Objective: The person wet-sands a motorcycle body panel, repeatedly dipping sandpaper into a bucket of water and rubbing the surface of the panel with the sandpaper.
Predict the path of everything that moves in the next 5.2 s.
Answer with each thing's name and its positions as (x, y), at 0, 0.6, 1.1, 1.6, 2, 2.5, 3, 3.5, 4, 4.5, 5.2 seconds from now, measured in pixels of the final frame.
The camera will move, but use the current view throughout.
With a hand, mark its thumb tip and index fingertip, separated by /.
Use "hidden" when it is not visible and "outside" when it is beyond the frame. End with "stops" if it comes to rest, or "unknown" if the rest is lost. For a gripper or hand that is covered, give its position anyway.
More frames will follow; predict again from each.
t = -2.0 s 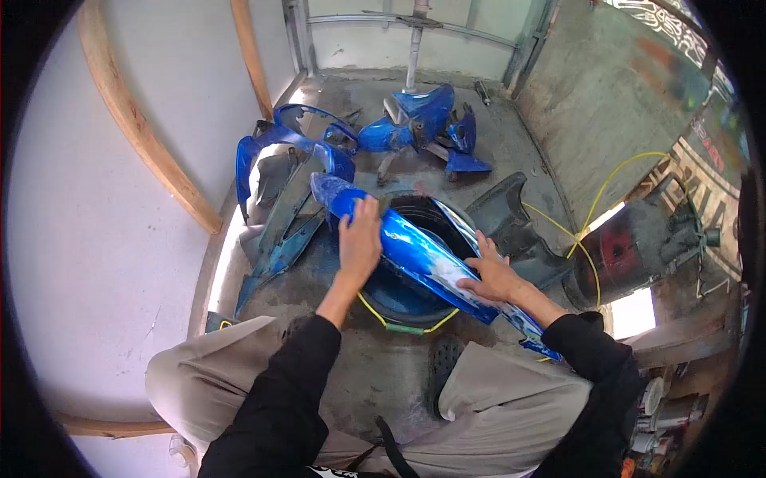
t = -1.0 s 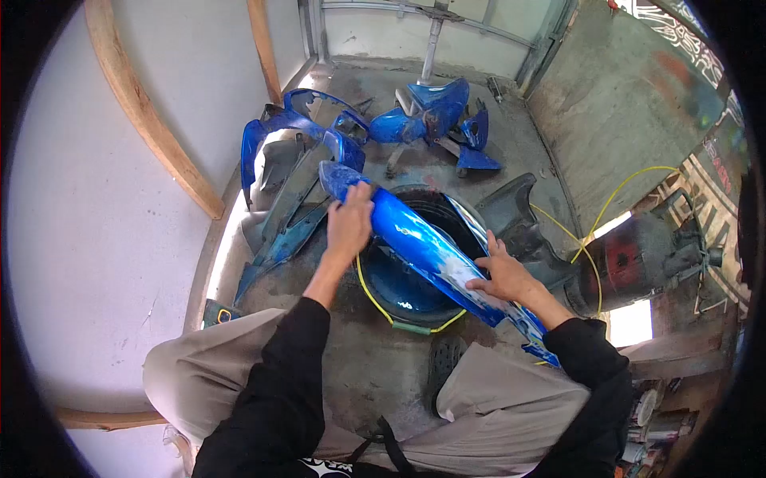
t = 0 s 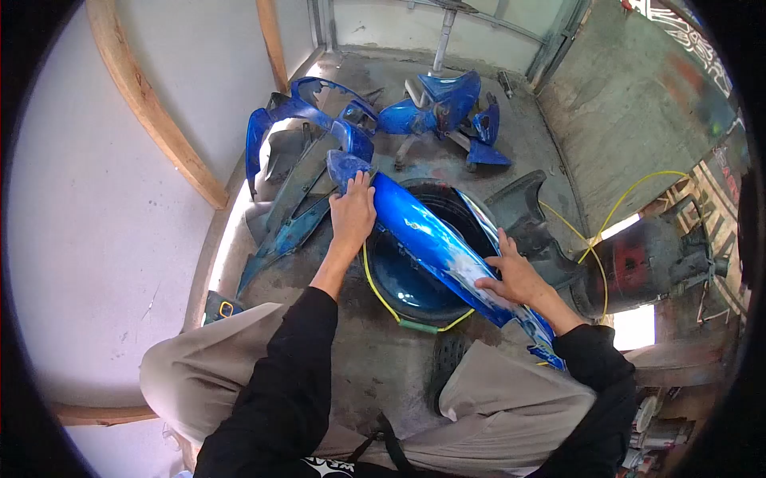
dark folded sandpaper: (369, 178) (401, 203) (404, 200) (408, 208) (397, 196) (387, 183) (378, 177) (378, 177) (378, 171) (373, 172) (414, 207)
left hand: (378, 195)/(373, 178) (401, 223)/(398, 198) (402, 222)/(402, 195) (407, 230)/(403, 202) (403, 219)/(397, 193) (394, 199)/(387, 178) (387, 191)/(378, 173) (386, 190)/(380, 174) (386, 183)/(381, 168) (381, 186)/(374, 168) (411, 222)/(409, 197)

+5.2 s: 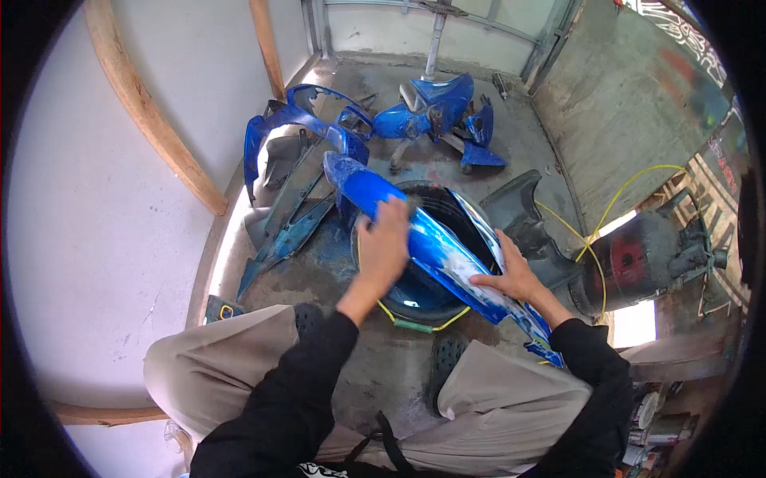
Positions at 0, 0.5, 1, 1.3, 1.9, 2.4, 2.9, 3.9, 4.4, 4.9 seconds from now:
dark folded sandpaper: (407, 208) (386, 190) (408, 198) (391, 186) (385, 192) (396, 198) (389, 193) (406, 204) (415, 217) (423, 223)
left hand: (405, 223)/(402, 198) (387, 209)/(388, 187) (391, 213)/(400, 191) (386, 210)/(398, 188) (379, 212)/(384, 189) (388, 220)/(390, 195) (385, 213)/(390, 191) (391, 221)/(404, 200) (394, 225)/(405, 207) (401, 233)/(414, 211)

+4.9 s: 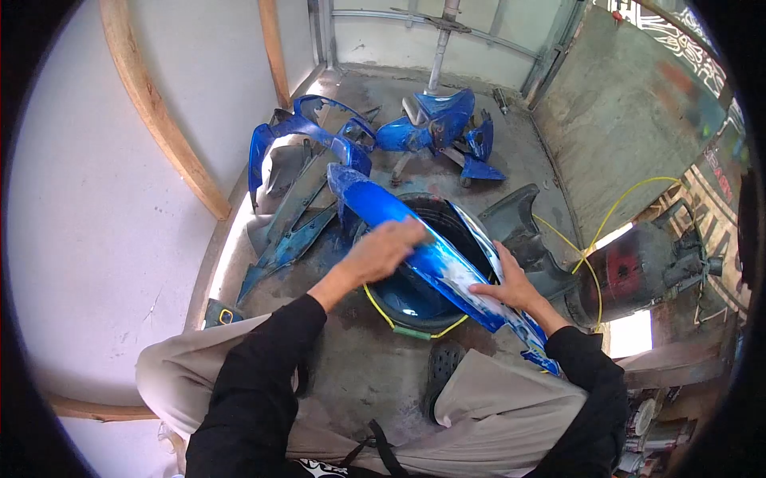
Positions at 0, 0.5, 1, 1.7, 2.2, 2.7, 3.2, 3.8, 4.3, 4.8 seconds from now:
dark folded sandpaper: (424, 234) (432, 253) (427, 266) (386, 216) (393, 204) (372, 194) (377, 192) (387, 209) (398, 214) (415, 215)
left hand: (402, 243)/(415, 222) (411, 256)/(428, 239) (406, 273)/(424, 256) (386, 235)/(388, 210) (391, 222)/(392, 198) (377, 208)/(372, 187) (384, 210)/(379, 192) (388, 226)/(383, 205) (397, 224)/(389, 209) (407, 230)/(402, 214)

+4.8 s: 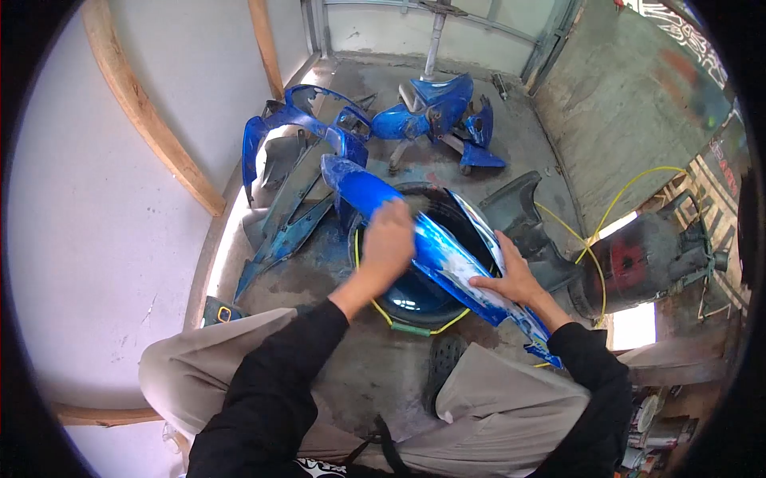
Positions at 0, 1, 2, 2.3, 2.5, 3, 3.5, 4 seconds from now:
dark folded sandpaper: (413, 206) (408, 215) (397, 210) (364, 185) (402, 211) (401, 211) (411, 218) (416, 219)
left hand: (405, 222)/(399, 205) (403, 230)/(395, 208) (393, 224)/(386, 204) (372, 204)/(365, 188) (395, 223)/(388, 205) (397, 226)/(389, 206) (405, 233)/(399, 210) (406, 233)/(402, 209)

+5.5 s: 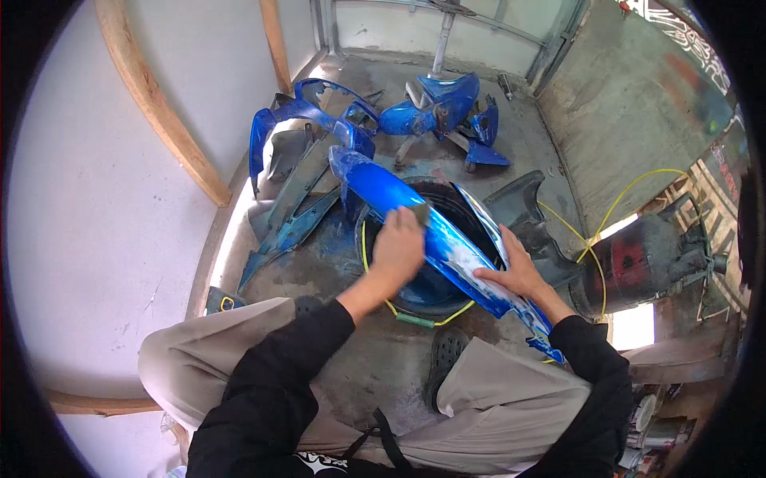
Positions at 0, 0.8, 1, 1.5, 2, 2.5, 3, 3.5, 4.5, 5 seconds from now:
dark folded sandpaper: (419, 213) (369, 173) (424, 207) (421, 207) (432, 220) (410, 206) (409, 205) (411, 211) (423, 227) (420, 223)
left hand: (415, 228)/(404, 213) (377, 191)/(365, 177) (412, 221)/(403, 199) (413, 224)/(404, 203) (419, 233)/(414, 210) (406, 224)/(398, 201) (407, 221)/(399, 203) (410, 225)/(401, 208) (425, 243)/(417, 223) (419, 245)/(410, 220)

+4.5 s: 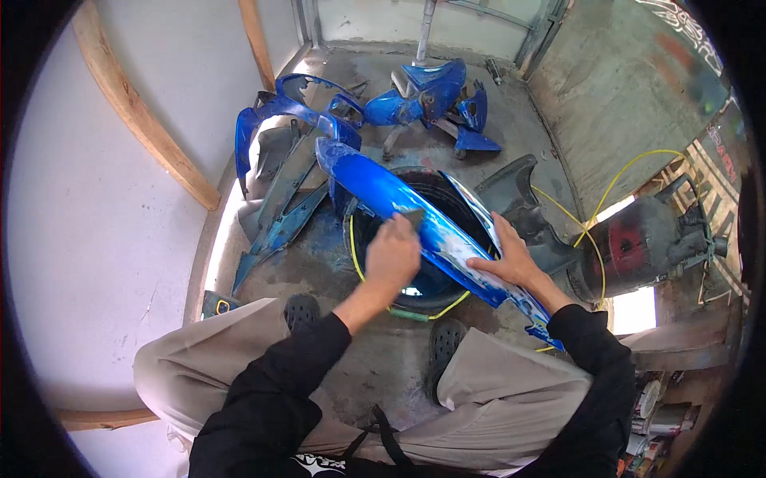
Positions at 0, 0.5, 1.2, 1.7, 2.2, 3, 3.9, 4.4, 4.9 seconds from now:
dark folded sandpaper: (412, 219) (409, 215) (452, 247) (457, 247) (457, 249) (385, 201) (422, 219) (416, 215) (427, 223)
left hand: (415, 235)/(405, 215) (409, 237)/(398, 212) (439, 261)/(434, 234) (440, 261)/(438, 237) (439, 259)/(436, 236) (395, 223)/(383, 204) (415, 239)/(414, 217) (411, 233)/(407, 211) (417, 235)/(409, 213)

